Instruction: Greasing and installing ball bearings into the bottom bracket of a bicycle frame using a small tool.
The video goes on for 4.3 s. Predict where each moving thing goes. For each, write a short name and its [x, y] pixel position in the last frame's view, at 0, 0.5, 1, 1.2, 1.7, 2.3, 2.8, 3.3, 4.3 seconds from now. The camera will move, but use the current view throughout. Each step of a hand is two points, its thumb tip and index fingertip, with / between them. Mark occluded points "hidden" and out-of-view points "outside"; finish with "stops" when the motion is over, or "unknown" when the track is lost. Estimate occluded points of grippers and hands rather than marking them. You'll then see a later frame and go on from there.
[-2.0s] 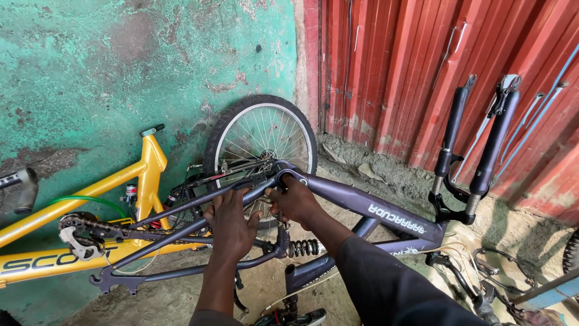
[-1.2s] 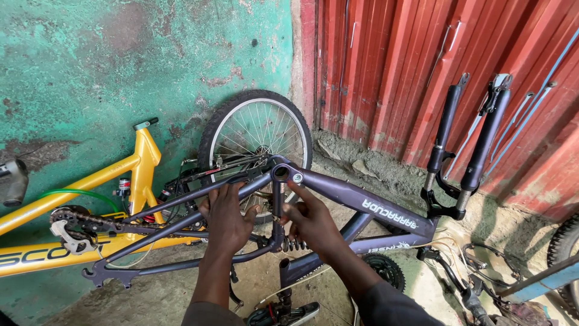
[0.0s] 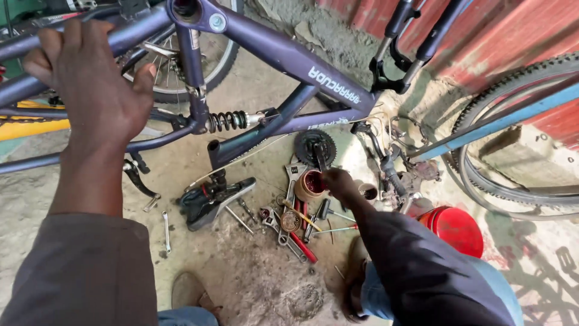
left hand: [143, 65]/[112, 36] [140, 62]/[102, 27] [144, 63]/[109, 20] [144, 61]/[104, 16] [143, 59]/[96, 34] [153, 59]/[114, 39] [145, 69]/[98, 24] [120, 66]/[126, 30] [100, 61]/[109, 32]
right hand: [323, 178]/[320, 178] [314, 205]/[310, 178] [302, 201]/[306, 179] [302, 200]/[305, 179] [309, 225]/[311, 212] [298, 229]/[293, 220] [302, 223]/[307, 223] [300, 238]/[300, 239] [308, 140]/[307, 143]

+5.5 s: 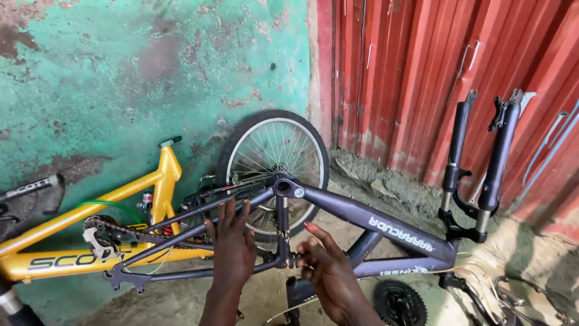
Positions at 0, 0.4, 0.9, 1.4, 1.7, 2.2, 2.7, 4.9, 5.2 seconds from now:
left hand: [249, 235]/[248, 203] [251, 240]/[251, 207] [252, 238]/[248, 206] [253, 239]/[248, 208] [255, 239]/[248, 208] [256, 239]/[249, 208] [254, 237]/[248, 207] [263, 238]/[247, 206] [261, 244]/[247, 208]
right hand: [312, 240]/[305, 225] [277, 219]/[286, 192] [272, 214]/[282, 197] [274, 214]/[286, 200] [273, 215]/[283, 199] [263, 201]/[269, 201] [279, 221]/[293, 196] [338, 325]/[334, 322] [298, 241]/[300, 220]

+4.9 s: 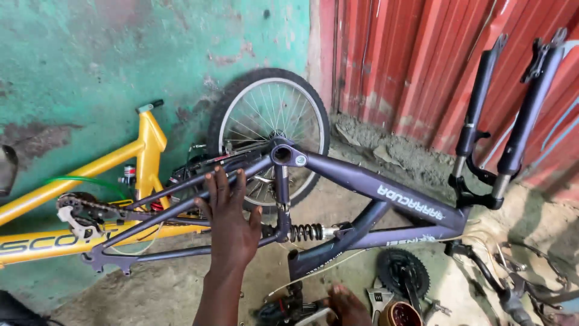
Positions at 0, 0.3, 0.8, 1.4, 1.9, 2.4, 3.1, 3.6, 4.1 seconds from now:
left hand: [262, 206]/[243, 171] [260, 213]/[244, 174] [261, 215]/[247, 175] [264, 216]/[248, 174] [273, 206]/[253, 169] [269, 201]/[257, 203] [276, 197]/[262, 161] [278, 200]/[262, 162] [280, 208]/[259, 168]
right hand: [341, 291]/[336, 288] [301, 209]/[303, 186] [267, 173]/[273, 156] [266, 167]/[270, 167] [272, 178]/[286, 159] outside outside outside [347, 300]/[337, 299]

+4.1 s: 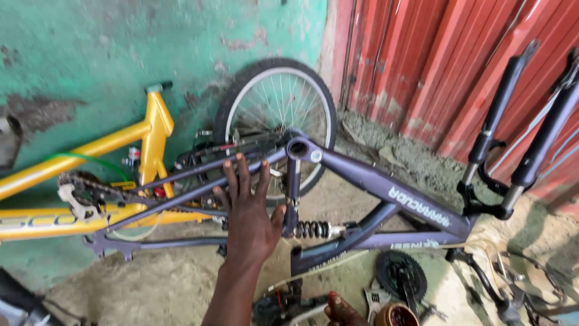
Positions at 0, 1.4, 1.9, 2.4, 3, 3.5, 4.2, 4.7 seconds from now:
left hand: [285, 205]/[266, 163] [280, 212]/[263, 168] [283, 211]/[264, 172] [284, 210]/[263, 171] [284, 212]/[265, 171] [283, 216]/[265, 171] [284, 198]/[263, 163] [279, 215]/[270, 169]
right hand: [342, 300]/[332, 297] [321, 210]/[314, 192] [280, 172]/[294, 152] [300, 202]/[312, 174] [296, 185]/[300, 164] [292, 183]/[299, 161] [323, 210]/[330, 183] [333, 252]/[342, 214]

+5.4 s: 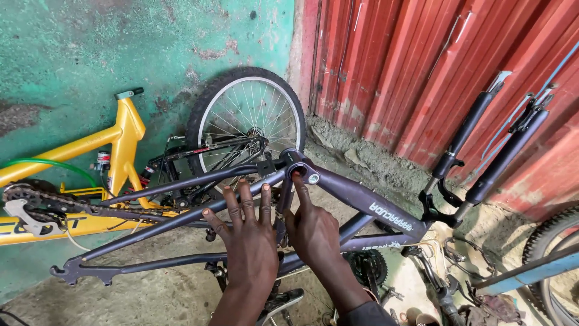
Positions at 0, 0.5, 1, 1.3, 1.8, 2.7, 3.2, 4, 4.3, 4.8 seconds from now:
purple Barracuda bicycle frame: [333, 185] [333, 186] [334, 187] [338, 189] [339, 191] [342, 191] [347, 191] [340, 186] stops
left hand: [267, 231]/[262, 188] [255, 238]/[264, 189] [254, 240]/[266, 190] [260, 240]/[269, 193] [260, 244]/[274, 195] [291, 238]/[274, 194] [318, 236]/[312, 212] [313, 284]/[307, 274] [308, 279]/[302, 275] [307, 268]/[300, 262]
right hand: [291, 211]/[304, 174] [295, 215]/[304, 182] [298, 214]/[304, 183] [288, 197]/[292, 184] [315, 212]/[318, 183] [309, 231]/[317, 198] [381, 263]/[375, 264] [352, 308]/[348, 306] [351, 305]/[348, 302] [350, 293]/[350, 279]

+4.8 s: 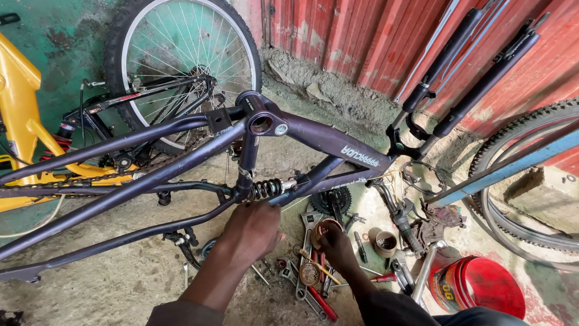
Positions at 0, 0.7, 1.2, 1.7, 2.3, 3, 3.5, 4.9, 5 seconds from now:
left hand: [273, 226]/[265, 221] [282, 230]/[273, 222] [240, 144]/[241, 133] [205, 138]/[196, 142] [208, 139]/[203, 157] [204, 128]/[200, 155] [205, 131]/[200, 154] [209, 123]/[206, 149] [210, 121]/[207, 149]
right hand: [321, 240]/[321, 226] [323, 243]/[325, 232] [322, 240]/[325, 229] [313, 221]/[327, 196] [300, 215]/[328, 188] [322, 251]/[330, 225] [316, 242]/[326, 222] [319, 272]/[317, 263] [320, 273]/[316, 267]

